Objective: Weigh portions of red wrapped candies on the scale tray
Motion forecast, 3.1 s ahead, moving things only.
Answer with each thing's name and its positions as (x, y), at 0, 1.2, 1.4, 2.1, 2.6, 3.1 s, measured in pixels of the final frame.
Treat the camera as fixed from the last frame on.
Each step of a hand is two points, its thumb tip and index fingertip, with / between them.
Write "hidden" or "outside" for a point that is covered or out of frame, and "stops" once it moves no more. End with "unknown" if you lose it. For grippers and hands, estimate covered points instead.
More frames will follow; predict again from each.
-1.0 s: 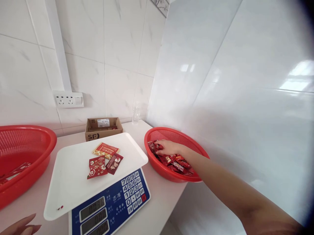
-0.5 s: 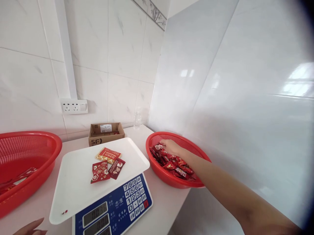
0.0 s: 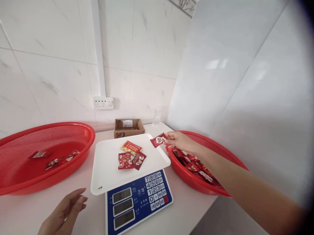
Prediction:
dark red candy packet with white label: (158, 140) (135, 154) stops
left hand: (82, 199)/(81, 192) (80, 198)/(82, 194) (80, 198)/(82, 193) (79, 198)/(81, 194) (84, 197)/(85, 195) (86, 200)/(84, 198)
right hand: (164, 141)/(162, 141) (151, 178)/(147, 168) (144, 187)/(139, 177) (150, 182)/(145, 173) (171, 183)/(171, 186) (171, 183)/(170, 185)

